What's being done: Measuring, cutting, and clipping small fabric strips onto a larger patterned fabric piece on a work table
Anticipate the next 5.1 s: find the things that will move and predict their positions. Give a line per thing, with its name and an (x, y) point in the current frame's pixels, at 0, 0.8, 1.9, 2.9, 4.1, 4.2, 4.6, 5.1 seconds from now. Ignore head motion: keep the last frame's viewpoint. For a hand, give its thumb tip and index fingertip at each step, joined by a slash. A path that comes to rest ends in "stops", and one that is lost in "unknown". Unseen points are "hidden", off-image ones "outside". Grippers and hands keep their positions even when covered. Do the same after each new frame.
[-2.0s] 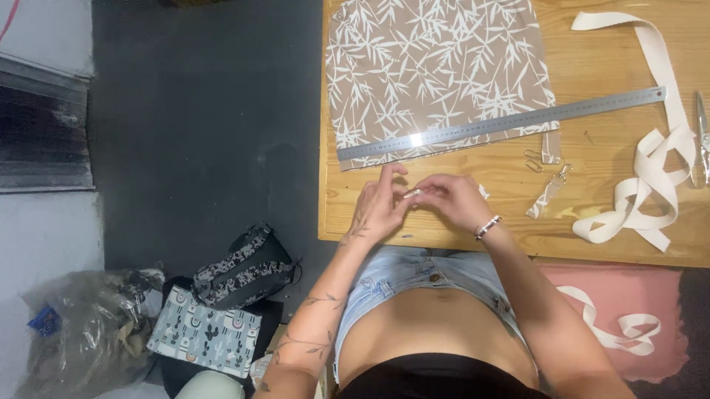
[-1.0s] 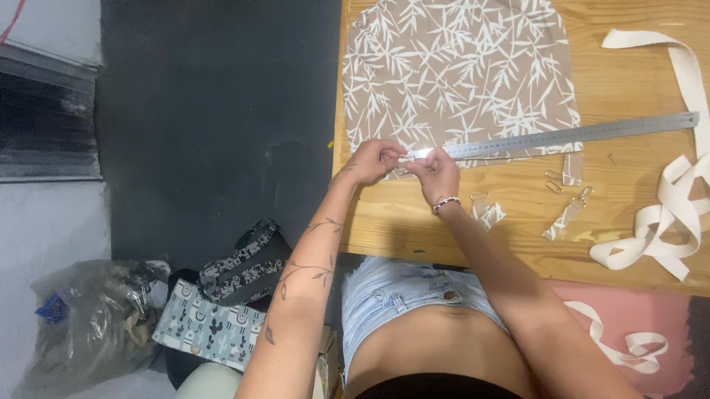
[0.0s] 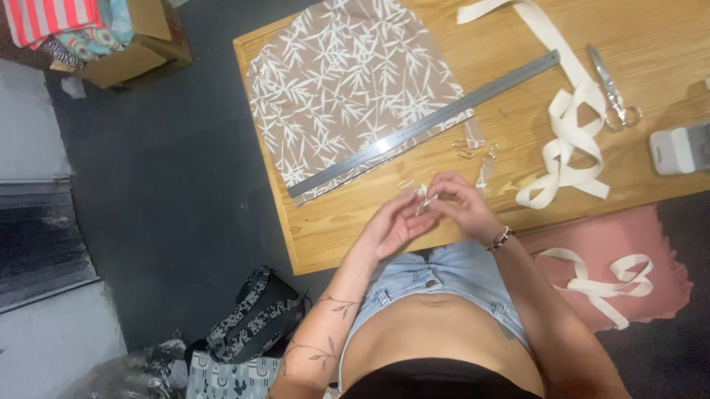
patterned fabric tab with metal ring: (424, 202) (459, 199) (492, 186) (570, 190) (541, 195) (541, 195) (533, 194) (531, 183)
left hand: (419, 196)/(430, 197) (451, 202)/(445, 192) (487, 191)/(471, 175) (559, 197)/(539, 189) (531, 192)/(518, 178) (528, 193)/(516, 178) (526, 189)/(516, 175) (524, 188)/(506, 168)
right hand: (428, 205)/(426, 195) (498, 119)/(504, 112) (510, 164)/(512, 152) (569, 177)/(574, 169) (534, 188)/(549, 189) (534, 187)/(548, 187) (526, 183)/(539, 183) (532, 172)/(528, 173)

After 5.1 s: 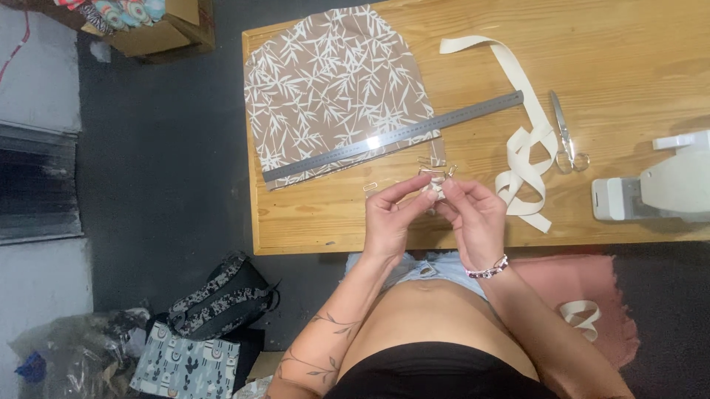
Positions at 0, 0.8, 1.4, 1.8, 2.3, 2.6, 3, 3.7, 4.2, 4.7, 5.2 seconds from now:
patterned fabric tab with metal ring: (437, 188) (416, 194) (391, 203) (369, 205) (332, 216) (329, 210) (329, 205) (329, 205) hidden hidden hidden
small beige patterned fabric strip: (378, 205) (378, 205) (378, 205) (378, 205) (378, 205) (378, 205) (378, 205) (343, 215) (317, 205) (309, 201) (314, 210)
left hand: (435, 194)/(425, 175) (421, 200)/(413, 179) (392, 207)/(377, 176) (373, 215)/(362, 179) (339, 219)/(336, 205) (334, 216)/(330, 211) (316, 217)/(312, 218) (330, 209)/(343, 210) (294, 197)/(308, 191) (273, 200)/(275, 179) (288, 205)/(296, 200)
right hand: (449, 184)/(446, 184) (426, 195)/(427, 189) (409, 208)/(410, 195) (385, 220)/(386, 200) (342, 217)/(343, 211) (338, 214)/(338, 210) (380, 199)/(389, 190) (338, 219)/(338, 219) (327, 212)/(337, 198) (317, 213)/(328, 198) (320, 207)/(321, 207)

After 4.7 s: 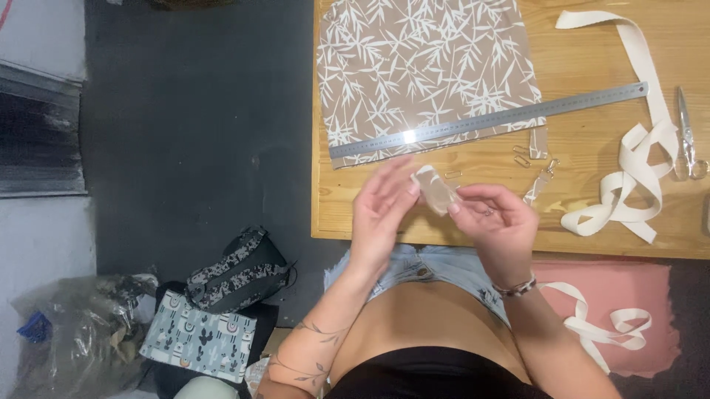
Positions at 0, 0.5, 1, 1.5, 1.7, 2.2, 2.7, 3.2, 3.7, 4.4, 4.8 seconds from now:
small beige patterned fabric strip: (435, 190) (444, 201) (447, 206) (444, 208) (441, 206) (420, 201) (415, 194) (411, 205) stops
rectangular metal ring: (453, 174) (453, 174) (453, 174) (453, 174) (453, 174) (449, 172) (422, 184) (418, 190) (420, 195) (425, 203) (426, 203)
left hand: (416, 187)/(411, 161) (428, 195)/(433, 188) (446, 221)/(435, 187) (440, 219)/(431, 170) (437, 213)/(441, 194) (422, 198)/(411, 173) (414, 185)/(410, 177) (418, 199)/(412, 191) (420, 205)/(415, 183) (428, 214)/(423, 193) (429, 213)/(421, 196)
right hand: (451, 205)/(465, 189) (484, 202)/(482, 202) (464, 208)/(471, 197) (447, 215)/(450, 201) (453, 201)/(459, 182) (455, 171)/(453, 165) (427, 188)/(430, 180) (422, 197)/(424, 186) (425, 204)/(426, 187) (430, 200)/(429, 190) (429, 199)/(429, 187)

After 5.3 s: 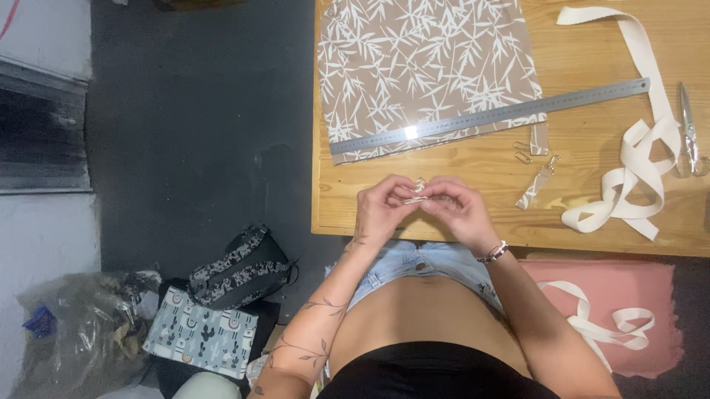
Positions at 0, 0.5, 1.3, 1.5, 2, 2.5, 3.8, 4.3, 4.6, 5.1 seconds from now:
left hand: (422, 204)/(416, 189) (427, 208)/(422, 211) (423, 209)/(414, 202) (413, 217)/(409, 208) (415, 221)/(421, 209) (414, 219)/(421, 209) (421, 226)/(429, 204) stops
right hand: (423, 204)/(423, 190) (429, 213)/(426, 201) (427, 208)/(430, 198) (431, 201)/(433, 194) (430, 200)/(433, 193) (428, 201)/(433, 193) (435, 190)/(434, 186) stops

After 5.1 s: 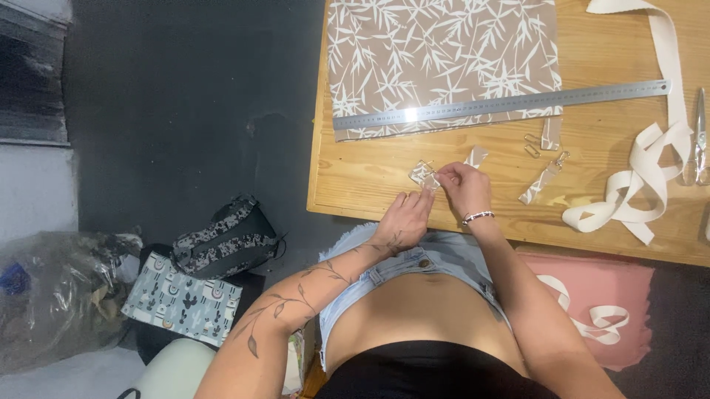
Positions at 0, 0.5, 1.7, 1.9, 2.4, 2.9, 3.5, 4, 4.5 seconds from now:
small beige patterned fabric strip: (430, 183) (430, 183) (438, 183) (442, 178) (458, 204) (441, 196) (459, 177) (487, 175) (490, 175)
rectangular metal ring: hidden hidden (439, 185) (446, 190) (464, 204) (448, 192) (466, 171) (494, 168) (496, 170)
left hand: (422, 215)/(434, 192) (422, 214)/(434, 191) (433, 205)/(429, 190) (449, 190)/(438, 174) (460, 203)/(452, 199) (438, 197)/(431, 194) (458, 178)/(446, 173) (473, 175)/(468, 169) (478, 178)/(474, 173)
right hand: (438, 178)/(439, 174) (438, 178)/(440, 174) (444, 181)/(453, 167) (448, 181)/(459, 169) (463, 202)/(468, 189) (431, 165)/(432, 158) (485, 192)/(484, 181) (497, 192)/(497, 187) (496, 189)/(494, 182)

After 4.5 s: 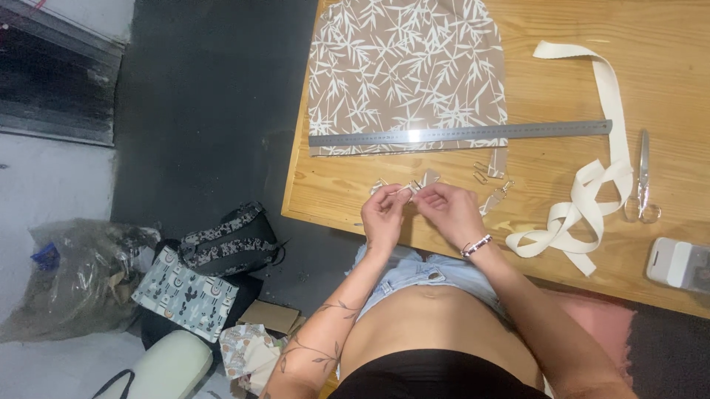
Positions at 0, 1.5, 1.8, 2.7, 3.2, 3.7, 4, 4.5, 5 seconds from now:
small beige patterned fabric strip: (410, 191) (427, 213) (428, 207) (416, 206) (390, 212) (395, 200) stops
small beige patterned fabric strip: (429, 177) (429, 177) (429, 177) (429, 177) (427, 183) (423, 192) (421, 205) (422, 206) (413, 215)
rectangular metal ring: (415, 186) (430, 207) (429, 206) (418, 205) (394, 208) (399, 195) stops
left hand: (407, 193)/(404, 189) (423, 207)/(425, 207) (424, 211)/(420, 197) (416, 208)/(411, 198) (391, 216)/(386, 211) (395, 221)/(393, 219) (417, 214)/(411, 206) (416, 216)/(412, 203) (408, 204)/(415, 207)
right hand: (416, 204)/(418, 198) (436, 206)/(437, 194) (435, 203)/(437, 197) (425, 205)/(425, 202) (427, 189)/(436, 174) (421, 197)/(428, 188) (420, 210)/(425, 195) (434, 198)/(431, 194) (424, 223)/(419, 216)

